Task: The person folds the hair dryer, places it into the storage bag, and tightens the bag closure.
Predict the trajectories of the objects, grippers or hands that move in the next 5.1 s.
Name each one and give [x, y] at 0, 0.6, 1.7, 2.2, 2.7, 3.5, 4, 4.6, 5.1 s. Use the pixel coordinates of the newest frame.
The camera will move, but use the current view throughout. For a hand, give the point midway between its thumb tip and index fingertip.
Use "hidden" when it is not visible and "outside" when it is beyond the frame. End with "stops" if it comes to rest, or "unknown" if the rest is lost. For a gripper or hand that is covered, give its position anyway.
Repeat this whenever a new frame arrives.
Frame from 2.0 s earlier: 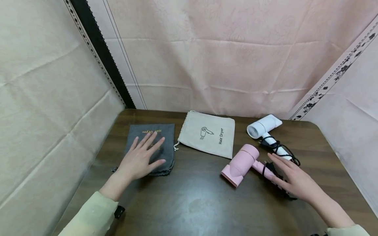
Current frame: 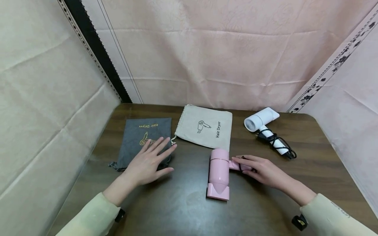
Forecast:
pink hair dryer with black cord: [220, 170] [215, 173] [216, 174] [217, 180] [217, 184] [214, 180] [209, 175] [206, 170] [208, 166]
left hand: [173, 158] [183, 166] unknown
right hand: [237, 165] [229, 164] [241, 159] [243, 155] [241, 154] [231, 143] [218, 135] [218, 143] [220, 141]

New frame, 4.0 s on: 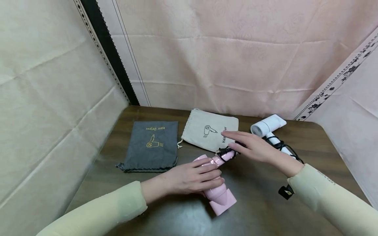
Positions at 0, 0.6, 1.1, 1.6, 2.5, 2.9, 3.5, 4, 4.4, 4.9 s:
pink hair dryer with black cord: [215, 179] [212, 174] [215, 170] [217, 169] [217, 165] [216, 163] [220, 161] [220, 160] [221, 158] [217, 160]
left hand: [213, 182] [210, 179] [212, 174] [214, 172] [216, 171] [213, 167] [218, 166] [218, 165] [217, 162] [212, 162]
right hand: [225, 139] [225, 148] [227, 145] [230, 145] [229, 146] [226, 145] [228, 147] stops

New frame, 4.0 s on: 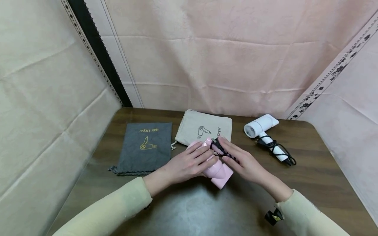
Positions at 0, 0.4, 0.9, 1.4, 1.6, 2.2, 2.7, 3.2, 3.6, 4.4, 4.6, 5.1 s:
pink hair dryer with black cord: [213, 161] [214, 159] [211, 161] [212, 167] [213, 169] [213, 173] [213, 173] [213, 173] [208, 171] stops
left hand: [211, 166] [210, 163] [206, 163] [207, 171] [210, 172] [212, 176] [212, 176] [211, 176] [194, 164] [153, 160] [150, 164] [146, 171]
right hand: [221, 150] [219, 147] [221, 149] [227, 150] [227, 150] [229, 152] [228, 156] [227, 160] [226, 164] [219, 173] [216, 175] [209, 182]

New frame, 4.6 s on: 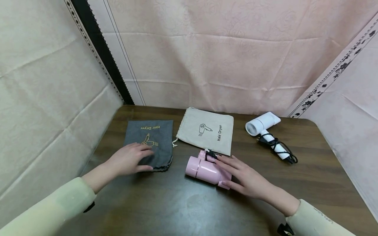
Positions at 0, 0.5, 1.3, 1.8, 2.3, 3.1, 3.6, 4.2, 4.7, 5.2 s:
pink hair dryer with black cord: [209, 168] [209, 168] [208, 168] [208, 167] [208, 167] [211, 165] [209, 160] [195, 161] [183, 168] [184, 161]
dark gray drawstring bag with gold print: [148, 145] [148, 145] [148, 145] [148, 145] [148, 145] [151, 146] [156, 147] [152, 143] [157, 143] [155, 144]
left hand: [152, 161] [147, 168] [145, 167] [144, 167] [145, 166] [149, 154] [151, 139] [149, 127] [163, 136] [164, 144]
right hand: [217, 172] [210, 179] [207, 177] [207, 174] [206, 174] [212, 170] [210, 164] [197, 166] [186, 172] [187, 164]

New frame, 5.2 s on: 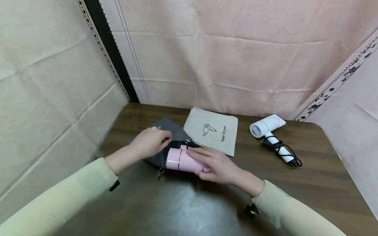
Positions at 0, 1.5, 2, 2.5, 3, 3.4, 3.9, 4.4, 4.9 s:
dark gray drawstring bag with gold print: [160, 142] [159, 144] [159, 148] stops
left hand: [169, 142] [173, 144] [177, 142] [176, 146] stops
right hand: [190, 163] [186, 161] [182, 164] [180, 163] [185, 169] [191, 168] [190, 162] [188, 162] [187, 158]

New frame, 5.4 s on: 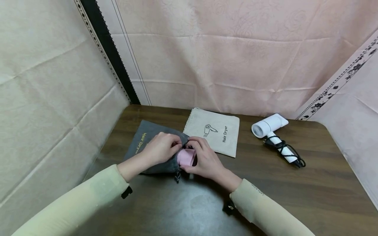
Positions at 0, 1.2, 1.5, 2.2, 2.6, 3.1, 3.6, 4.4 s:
pink hair dryer with black cord: [184, 157] [183, 162] [182, 163] [181, 162] [180, 162] [177, 161] [176, 167] [176, 167]
left hand: [180, 147] [175, 151] [177, 152] [176, 151] [174, 153] [174, 154] [173, 162] [169, 180]
right hand: [183, 156] [188, 158] [185, 156] [195, 158] [194, 156] [189, 153] [190, 140] [181, 144]

